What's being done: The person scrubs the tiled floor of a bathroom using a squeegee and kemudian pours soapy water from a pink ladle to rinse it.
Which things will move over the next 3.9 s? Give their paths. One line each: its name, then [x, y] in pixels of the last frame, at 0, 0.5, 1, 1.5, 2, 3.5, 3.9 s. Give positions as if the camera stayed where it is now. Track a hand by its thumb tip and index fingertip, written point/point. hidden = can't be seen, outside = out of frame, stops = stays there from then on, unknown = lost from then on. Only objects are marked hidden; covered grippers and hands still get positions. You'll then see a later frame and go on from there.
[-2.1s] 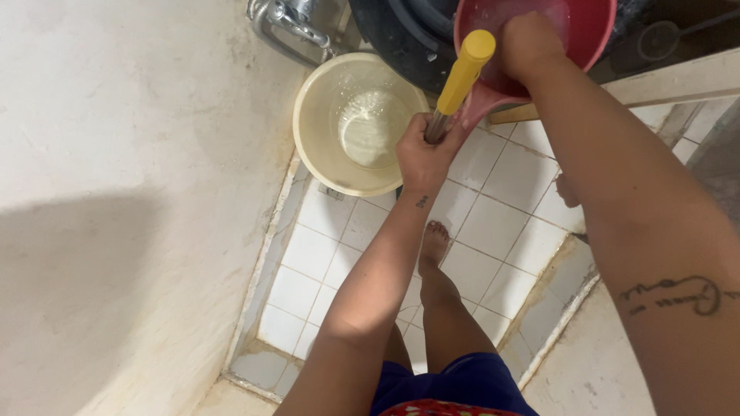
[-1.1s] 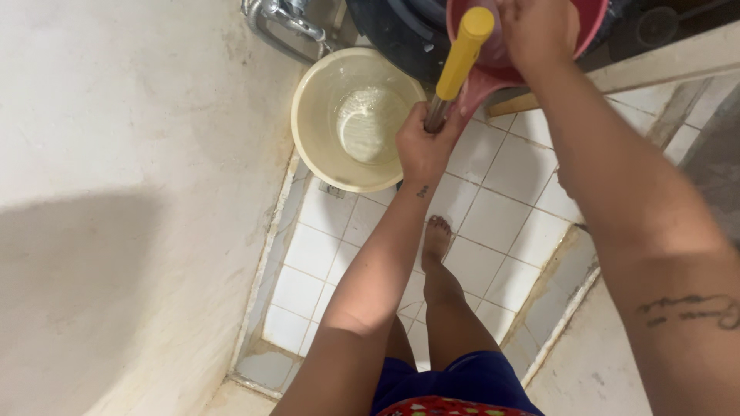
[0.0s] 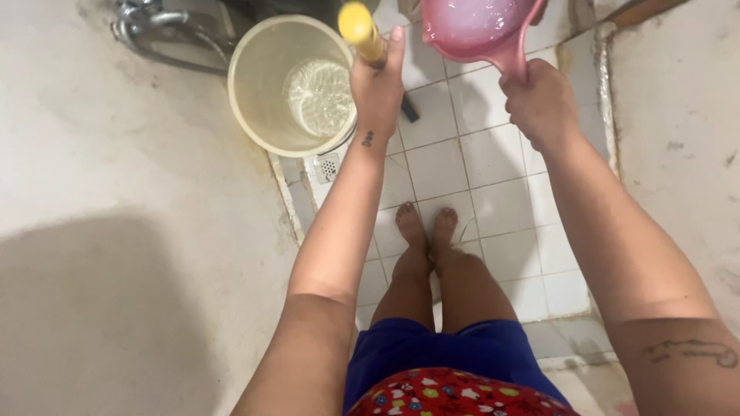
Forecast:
pink plastic ladle: [486, 28] [731, 58] outside [714, 239] [705, 255] [631, 187] [593, 149]
long squeegee with yellow grip: [377, 58] [450, 56] [480, 37] [455, 152] [403, 187] [457, 170] [403, 199]
left hand: [397, 31]/[398, 51] [489, 50]/[468, 65] [520, 29]/[502, 46] [435, 160]/[447, 153] [373, 226]/[363, 230] [421, 206]/[414, 218] [364, 246]/[353, 254]
right hand: [508, 79]/[513, 86] [628, 120]/[622, 125] [631, 148]/[629, 151] [607, 241]/[608, 244] [597, 256]/[592, 260] [576, 194]/[565, 202] [538, 182]/[541, 187]

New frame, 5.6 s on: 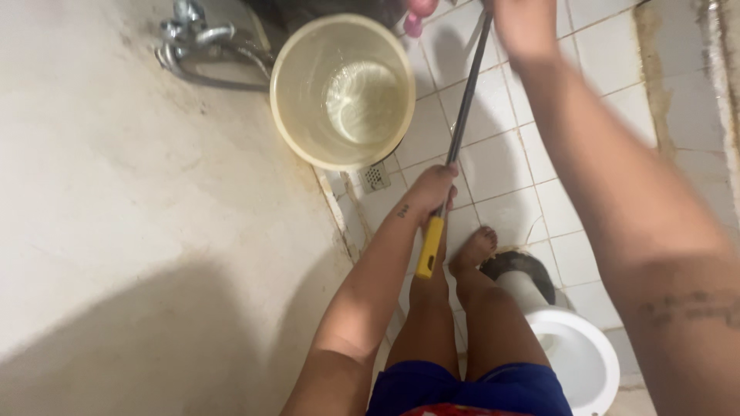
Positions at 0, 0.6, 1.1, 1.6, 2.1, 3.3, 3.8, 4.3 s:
pink plastic ladle: [421, 8] outside stops
long squeegee with yellow grip: [462, 121] [526, 222] [583, 115] [708, 172] [687, 194] [642, 115] [632, 143] [596, 182]
left hand: [457, 167]/[458, 178] [536, 288]/[526, 281] [569, 162]/[571, 153] [706, 224]/[691, 224] [703, 253]/[686, 252] [630, 178]/[616, 170] [650, 220]/[634, 211] [590, 265]/[601, 258]
right hand: [503, 22]/[503, 18] [526, 236]/[525, 221] [584, 203]/[591, 168] outside outside [678, 217]/[680, 204] [669, 246]/[649, 231] [633, 303]/[613, 294]

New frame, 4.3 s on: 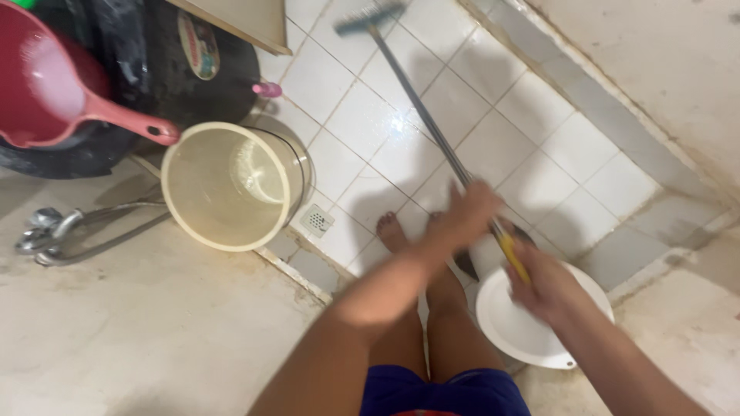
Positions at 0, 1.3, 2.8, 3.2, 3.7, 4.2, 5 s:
long squeegee with yellow grip: [445, 148] [453, 170] [405, 119] [422, 156] [408, 125] [429, 117] [455, 165]
left hand: [490, 216]/[496, 205] [487, 249]/[487, 246] [456, 180]/[455, 174] [467, 225]/[468, 216] [453, 179]/[452, 172] [467, 189]/[464, 185] [491, 240]/[488, 239]
right hand: [518, 240]/[504, 239] [509, 284]/[493, 275] [469, 208]/[458, 199] [483, 255]/[474, 243] [463, 217]/[453, 213] [476, 222]/[468, 211] [506, 281]/[491, 284]

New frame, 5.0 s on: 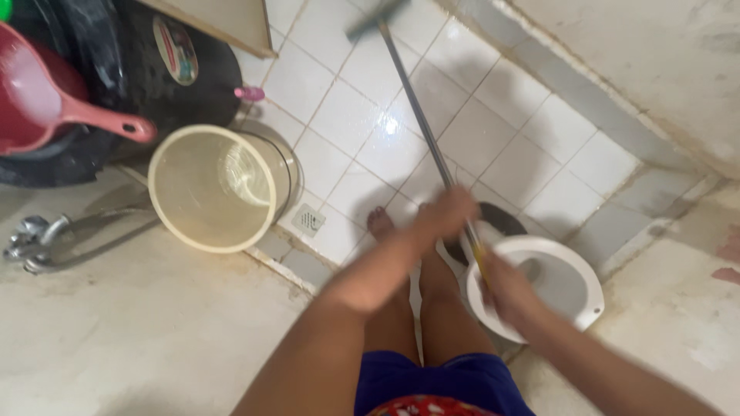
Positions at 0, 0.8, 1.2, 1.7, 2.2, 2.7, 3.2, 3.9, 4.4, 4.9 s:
long squeegee with yellow grip: [432, 147] [444, 189] [397, 125] [411, 118] [389, 92] [416, 93] [393, 124] [332, 127] [362, 118] [409, 108]
left hand: [473, 218]/[471, 217] [486, 268]/[478, 261] [434, 185]/[434, 185] [485, 152]/[463, 152] [470, 109]/[438, 116] [493, 114]/[463, 122] [451, 144]/[439, 148] [393, 127]/[377, 155] [423, 132]/[403, 154] [468, 163]/[460, 154]
right hand: [487, 253]/[474, 258] [495, 299]/[483, 292] [453, 218]/[441, 218] [512, 188]/[525, 187] [507, 122]/[509, 148] [490, 141]/[489, 178] [436, 196]/[446, 221] [378, 212]/[396, 225] [402, 231]/[417, 235] [474, 238]/[476, 181]

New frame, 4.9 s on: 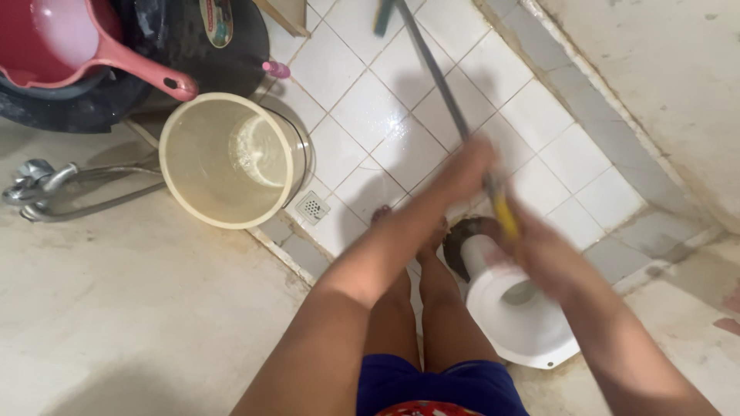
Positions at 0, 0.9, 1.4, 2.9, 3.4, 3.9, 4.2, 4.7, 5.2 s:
long squeegee with yellow grip: [453, 110] [474, 203] [507, 162] [595, 161] [581, 131] [464, 113] [498, 117] [419, 82] [430, 131]
left hand: [501, 176]/[495, 165] [522, 274]/[511, 265] [571, 223]/[554, 204] [695, 218]/[663, 211] [639, 132]/[600, 143] [503, 155]/[491, 148] [545, 157]/[539, 143] [469, 117]/[455, 115] [465, 174]/[455, 175]
right hand: [502, 252]/[512, 195] [525, 301]/[501, 312] [637, 239]/[633, 240] outside outside [524, 197]/[520, 210] [584, 192]/[594, 227] [509, 135]/[521, 168] [468, 232]/[469, 237]

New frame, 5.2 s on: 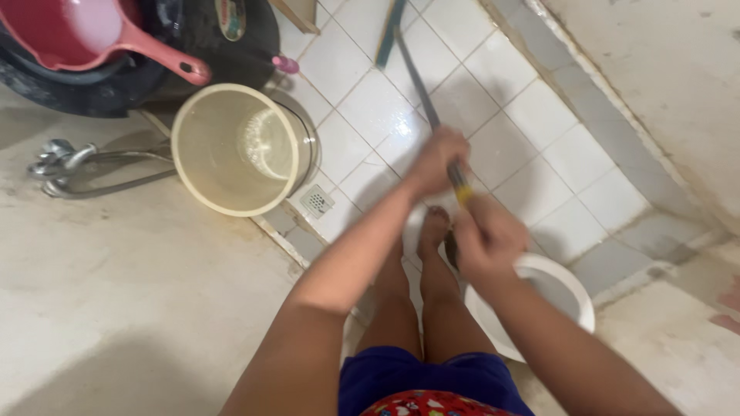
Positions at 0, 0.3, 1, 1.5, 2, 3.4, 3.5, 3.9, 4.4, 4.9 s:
long squeegee with yellow grip: [434, 120] [432, 105] [451, 150] [412, 98] [413, 118] [435, 122] [433, 114] [445, 160] [428, 178] [438, 112]
left hand: [467, 165]/[457, 165] [468, 153]/[459, 147] [491, 228]/[483, 217] [426, 145]/[434, 134] [431, 176]/[438, 165] [454, 185]/[458, 179] [445, 171]/[447, 164] [452, 225]/[463, 215] [453, 250]/[452, 235] [489, 172]/[469, 148]
right hand: [466, 214]/[466, 219] [475, 191]/[477, 207] [493, 250]/[485, 263] [445, 177]/[432, 184] [444, 210]/[433, 214] [462, 224]/[452, 233] [457, 201]/[450, 213] [469, 261]/[455, 267] [464, 282]/[453, 292] [493, 209]/[498, 205]

